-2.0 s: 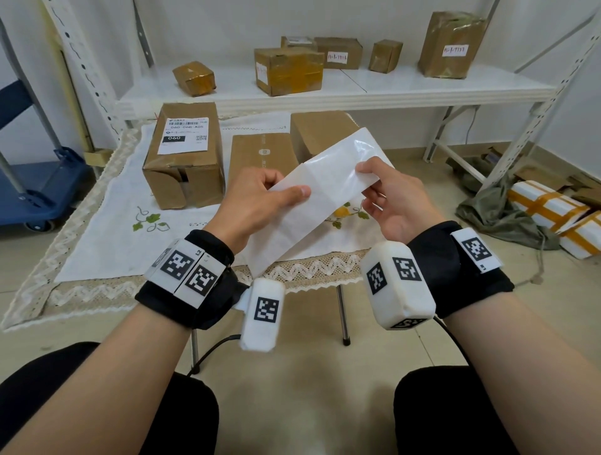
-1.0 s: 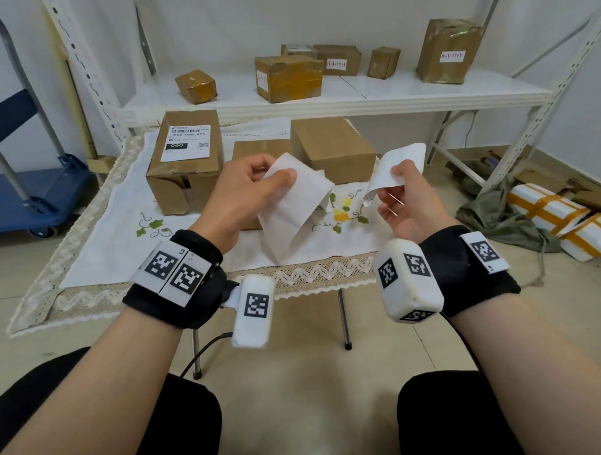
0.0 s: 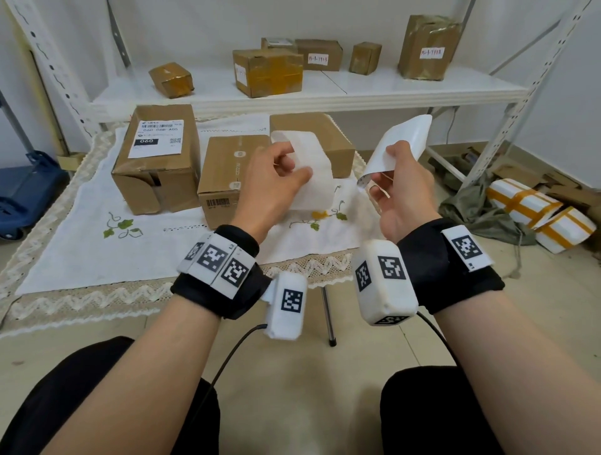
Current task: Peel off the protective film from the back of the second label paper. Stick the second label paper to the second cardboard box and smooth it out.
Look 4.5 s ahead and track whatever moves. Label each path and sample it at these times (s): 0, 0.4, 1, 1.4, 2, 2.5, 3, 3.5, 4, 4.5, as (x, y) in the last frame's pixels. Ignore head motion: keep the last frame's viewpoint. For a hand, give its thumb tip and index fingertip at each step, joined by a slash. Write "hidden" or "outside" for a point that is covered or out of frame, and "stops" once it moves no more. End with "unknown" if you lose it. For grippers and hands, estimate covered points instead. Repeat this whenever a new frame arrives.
white printed shipping label: (396, 144) (383, 121) (353, 115) (339, 104) (305, 123) (294, 122) (298, 158) (268, 139) (240, 146) (237, 150)
white label backing film: (312, 171) (324, 173) (311, 179) (333, 166) stops
taped cardboard box with round seals: (228, 175) (228, 175) (228, 175) (228, 175) (228, 175) (228, 179) (226, 218) (190, 226) stops
left hand: (307, 166)/(302, 154) (320, 173)/(320, 153) (302, 182)/(306, 144) (272, 156)/(278, 130) (209, 142)/(204, 140) (191, 138)/(187, 134) (210, 178)/(195, 173) (226, 142)/(233, 149) (225, 151)/(239, 147) (230, 157)/(221, 137)
right hand: (386, 150)/(382, 157) (373, 126)/(369, 134) (342, 121)/(336, 129) (333, 115)/(326, 122) (293, 121)/(275, 144) (285, 119)/(260, 145) (293, 157)/(276, 183) (257, 150)/(262, 158) (250, 159)/(250, 155) (253, 165)/(245, 158)

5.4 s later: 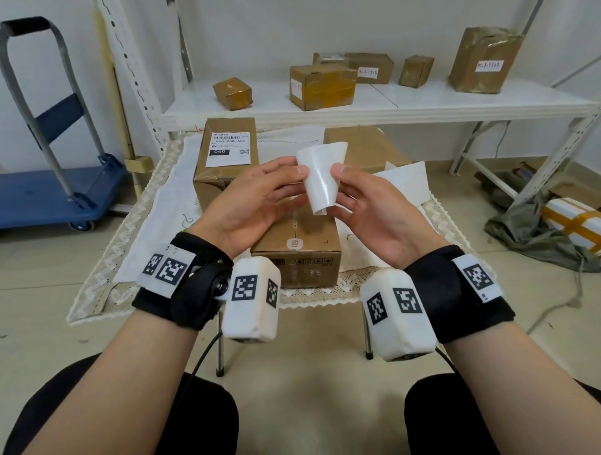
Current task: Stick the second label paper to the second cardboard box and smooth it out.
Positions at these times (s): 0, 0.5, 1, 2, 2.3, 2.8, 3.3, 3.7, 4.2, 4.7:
white printed shipping label: (321, 175) (312, 175) (309, 165) (294, 170) (297, 183) (297, 187) (291, 196) (293, 199) (293, 204) (295, 207)
left hand: (304, 173)/(313, 166) (296, 167)/(290, 158) (278, 156)/(283, 148) (274, 158)/(260, 146) (282, 178)/(278, 152) (286, 188)/(283, 155) (285, 196)/(282, 160) (289, 201)/(284, 166) (288, 199)/(283, 167) (293, 200)/(284, 171)
right hand: (332, 172)/(322, 172) (329, 176)/(324, 169) (336, 166)/(340, 168) (319, 195)/(316, 174) (315, 209)/(311, 185) (315, 204)/(309, 189) (311, 203)/(301, 196) (318, 199)/(303, 200) (312, 199)/(297, 203) (310, 204)/(295, 207)

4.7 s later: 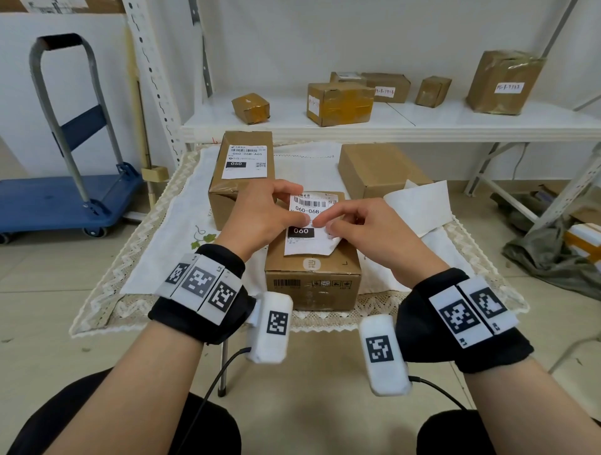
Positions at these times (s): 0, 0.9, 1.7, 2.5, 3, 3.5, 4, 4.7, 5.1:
left hand: (310, 216)/(302, 186) (314, 228)/(305, 194) (305, 231)/(301, 202) (316, 249)/(311, 211) (317, 240)/(303, 195) (316, 235)/(293, 195) (306, 227)/(293, 193) (289, 211)/(287, 179) (306, 206)/(308, 243)
right hand: (328, 222)/(312, 224) (322, 219)/(318, 196) (321, 224)/(315, 204) (321, 255)/(315, 219) (318, 236)/(318, 205) (324, 219)/(333, 192) (323, 219)/(337, 188) (340, 214)/(354, 185) (331, 213)/(335, 215)

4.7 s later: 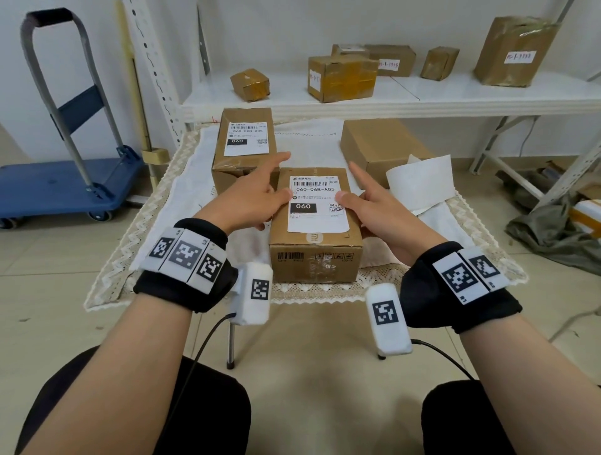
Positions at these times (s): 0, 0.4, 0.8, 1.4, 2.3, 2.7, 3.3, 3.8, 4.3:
white printed shipping label: (317, 204) (323, 202) (341, 169) (338, 154) (322, 147) (332, 145) (332, 147) (346, 164) (356, 188)
taped cardboard box with round seals: (315, 226) (322, 224) (334, 175) (323, 161) (308, 155) (313, 156) (313, 158) (334, 164) (346, 182)
left hand: (291, 187)/(288, 155) (308, 181)/(311, 219) (322, 162)/(297, 158) (319, 149)/(306, 153) (307, 141)/(287, 143) (321, 147)/(291, 145) (325, 145)/(297, 148) (333, 147)/(314, 147) (344, 166)/(330, 155)
right hand: (342, 190)/(356, 161) (333, 188)/(337, 191) (360, 157)/(350, 148) (343, 155)/(374, 105) (351, 160)/(392, 115) (311, 181)/(357, 120) (310, 184)/(356, 125) (327, 168)/(374, 111) (372, 139)/(428, 95)

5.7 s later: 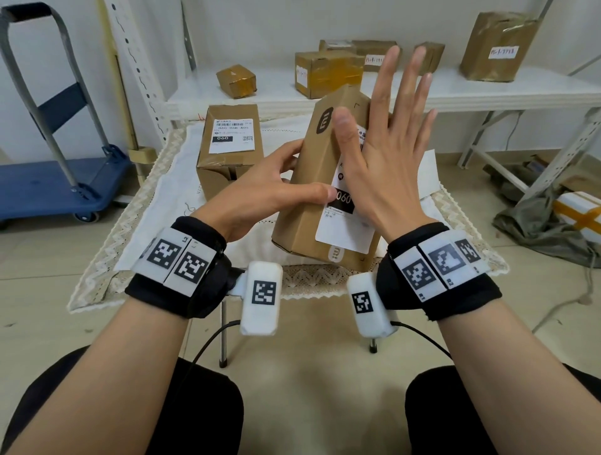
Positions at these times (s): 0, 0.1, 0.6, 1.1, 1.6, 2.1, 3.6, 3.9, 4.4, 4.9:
white printed shipping label: (347, 192) (346, 194) (341, 213) (329, 193) (318, 174) (296, 134) (347, 121) (338, 125) (329, 137) (311, 150)
taped cardboard box with round seals: (327, 178) (326, 177) (323, 178) (310, 173) (306, 179) (292, 143) (355, 132) (346, 134) (342, 145) (321, 157)
left hand: (335, 191)/(325, 141) (337, 198)/(327, 142) (331, 195)/(331, 142) (288, 128)/(322, 160) (312, 154)/(332, 180) (266, 116)/(295, 129) (367, 175)/(327, 109) (357, 170)/(317, 108) (338, 165)/(296, 111) (321, 153)/(280, 100)
right hand: (339, 107)/(394, 57) (336, 107)/(392, 55) (318, 100)/(374, 46) (286, 160)/(325, 98) (280, 197)/(317, 130) (321, 143)/(369, 112) (340, 134)/(367, 132) (335, 143)/(355, 137) (340, 147)/(354, 141) (327, 147)/(346, 139)

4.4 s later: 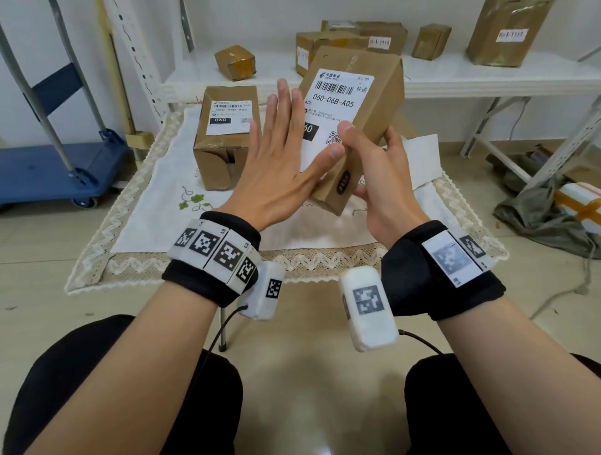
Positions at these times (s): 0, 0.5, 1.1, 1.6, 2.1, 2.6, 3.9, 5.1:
white printed shipping label: (330, 117) (311, 131) (305, 152) (296, 164) (301, 161) (292, 174) (337, 115) (366, 114)
taped cardboard box with round seals: (343, 127) (321, 138) (308, 154) (304, 162) (309, 157) (298, 166) (346, 115) (357, 119)
left hand: (338, 146)/(295, 90) (321, 132)/(279, 78) (322, 127)/(275, 65) (305, 116)/(248, 62) (303, 110)/(246, 56) (313, 95)/(250, 33) (360, 143)/(310, 75) (330, 126)/(283, 103)
right hand: (341, 128)/(355, 122) (327, 127)/(347, 120) (315, 139)/(332, 125) (313, 147)/(324, 128) (319, 143)/(346, 113) (308, 143)/(326, 110) (360, 103)/(394, 94) (354, 109)/(401, 58)

